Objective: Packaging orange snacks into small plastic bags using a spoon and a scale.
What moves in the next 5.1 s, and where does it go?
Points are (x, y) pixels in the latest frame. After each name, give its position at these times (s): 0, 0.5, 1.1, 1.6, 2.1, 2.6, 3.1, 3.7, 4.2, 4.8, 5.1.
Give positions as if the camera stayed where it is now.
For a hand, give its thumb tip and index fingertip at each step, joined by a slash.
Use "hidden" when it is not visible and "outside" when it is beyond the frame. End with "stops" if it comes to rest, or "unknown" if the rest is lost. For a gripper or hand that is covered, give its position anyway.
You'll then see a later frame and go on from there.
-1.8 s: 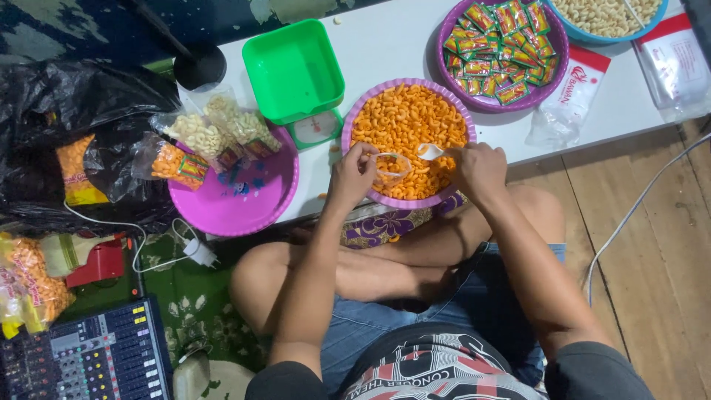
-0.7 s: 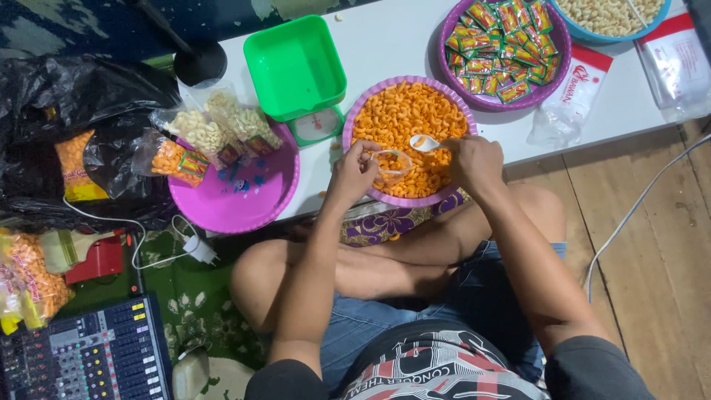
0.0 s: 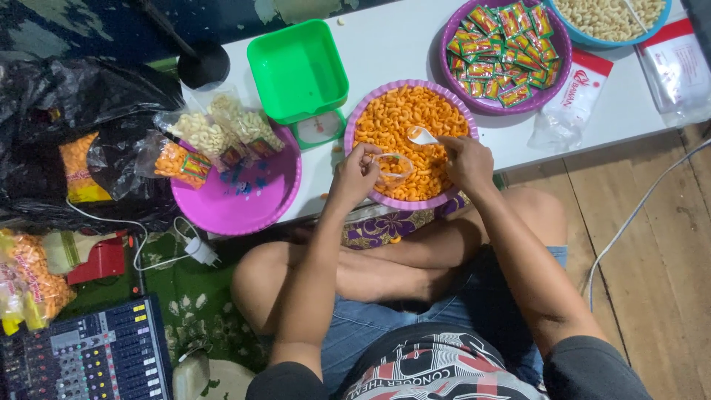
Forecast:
white plastic spoon: (431, 139) (417, 152) (419, 152) (436, 145) (435, 137) (402, 169) (399, 170) (432, 147) stops
left hand: (377, 169)/(382, 157) (376, 167)/(380, 154) (377, 169)/(381, 159) (378, 168)/(381, 161) (381, 169)/(381, 163) (381, 166)/(381, 162) (380, 164)/(380, 163) (378, 164)/(378, 159) (375, 171)/(380, 167) (374, 173)/(368, 172) (388, 173)/(380, 173)
right hand: (453, 152)/(437, 141) (449, 156)/(424, 143) (447, 158)/(430, 149) (456, 155)/(444, 146) (450, 151)/(450, 147) (431, 169)/(419, 166) (421, 173)/(419, 180) (464, 149)/(444, 143) (417, 177)/(411, 174) (408, 180)/(411, 166) (397, 183)/(409, 132)

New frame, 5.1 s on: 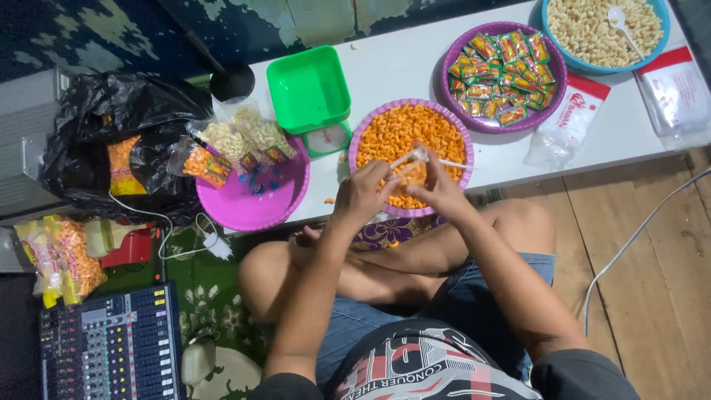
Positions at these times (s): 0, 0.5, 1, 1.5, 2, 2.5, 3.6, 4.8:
left hand: (395, 181)/(386, 180) (369, 164)/(364, 164) (421, 161)/(408, 163) (388, 174)/(388, 172) (382, 174)/(383, 168) (368, 158)/(373, 159) (410, 190)/(400, 167) (402, 174)/(398, 157)
right hand: (403, 191)/(416, 144) (405, 195)/(410, 165) (395, 195)/(406, 173) (408, 195)/(413, 167) (406, 192)/(412, 168) (403, 195)/(409, 171) (431, 167)/(430, 161) (408, 191)/(409, 165)

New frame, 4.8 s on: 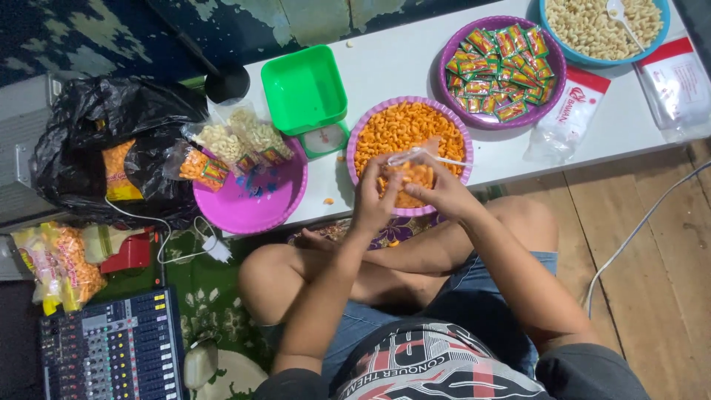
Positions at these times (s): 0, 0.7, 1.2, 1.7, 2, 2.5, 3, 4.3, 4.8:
left hand: (400, 173)/(395, 157) (377, 155)/(381, 160) (383, 168)/(380, 164) (395, 173)/(391, 157) (382, 143)/(374, 150) (389, 163)/(387, 145) (391, 163)/(391, 160) (400, 178)/(399, 166) (413, 187)/(416, 171)
right hand: (406, 190)/(407, 165) (404, 190)/(404, 165) (404, 193)/(407, 170) (405, 191)/(410, 169) (405, 191)/(410, 169) (410, 192)/(413, 170) (409, 194)/(411, 173) (407, 196)/(423, 140) (430, 180)/(423, 163)

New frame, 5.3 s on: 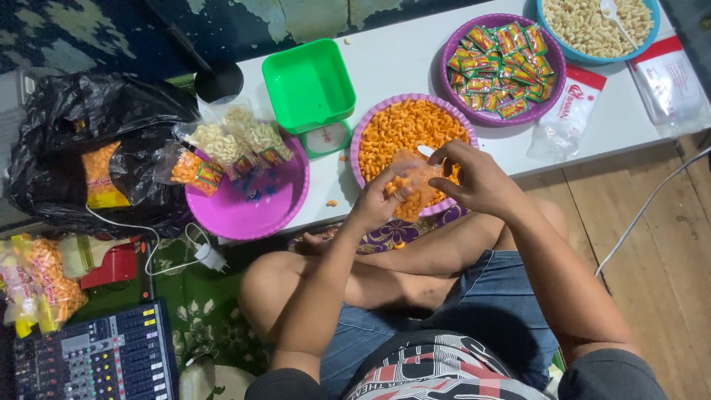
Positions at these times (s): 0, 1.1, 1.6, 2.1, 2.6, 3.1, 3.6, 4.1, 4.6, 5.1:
left hand: (415, 189)/(417, 168) (420, 187)/(418, 164) (423, 193)/(421, 165) (414, 193)/(412, 176) (394, 177)/(402, 158) (388, 184)/(388, 185) (394, 180)/(395, 180) (395, 185)/(391, 187) (393, 183)/(387, 166) (388, 175)/(388, 164)
right hand: (433, 183)/(435, 165) (452, 174)/(452, 169) (472, 156)/(459, 160) (437, 174)/(437, 173) (420, 179)/(422, 173) (425, 189)/(420, 183) (431, 188)/(417, 193) (434, 181)/(418, 158) (419, 189)/(418, 185) (419, 187)/(422, 182)

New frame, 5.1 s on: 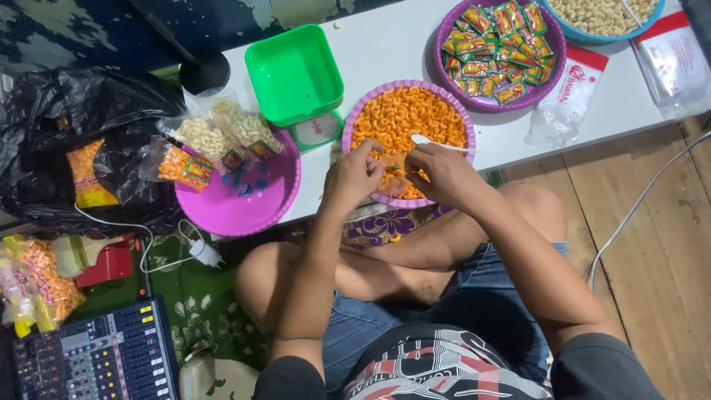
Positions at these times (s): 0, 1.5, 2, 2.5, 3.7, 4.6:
white plastic spoon: (433, 143) (439, 121) (433, 132) (439, 129) (394, 178) (432, 141)
right hand: (412, 178)/(414, 172) (455, 126)/(448, 125) (448, 130)/(438, 131) (456, 127)/(444, 129) (409, 173)/(420, 183) (448, 137)/(438, 142)

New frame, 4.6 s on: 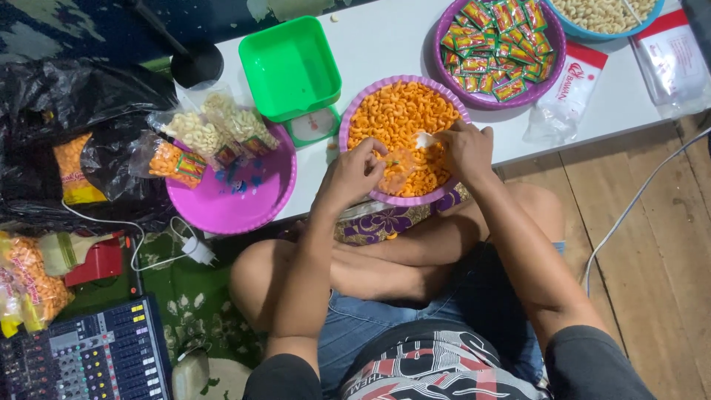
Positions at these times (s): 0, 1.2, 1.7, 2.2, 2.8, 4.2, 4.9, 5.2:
white plastic spoon: (432, 139) (428, 133) (435, 134) (432, 134) (416, 148) (431, 151) (400, 153) (417, 138)
small clear plastic bag of orange snacks: (396, 170) (396, 171) (394, 170) (393, 171) (389, 174) (388, 173) (380, 176) (379, 175)
left hand: (376, 169)/(380, 156) (376, 166)/(380, 156) (376, 165)/(379, 154) (377, 162)/(377, 155) (372, 158)/(371, 158) (370, 160)/(368, 160) (363, 167)/(362, 166) (362, 166)/(359, 165)
right hand: (446, 135)/(436, 140) (440, 135)/(431, 132) (447, 137)/(441, 135) (449, 138)/(443, 134) (436, 146)/(423, 145) (443, 154)/(437, 151) (428, 157)/(408, 150) (436, 150)/(423, 128)

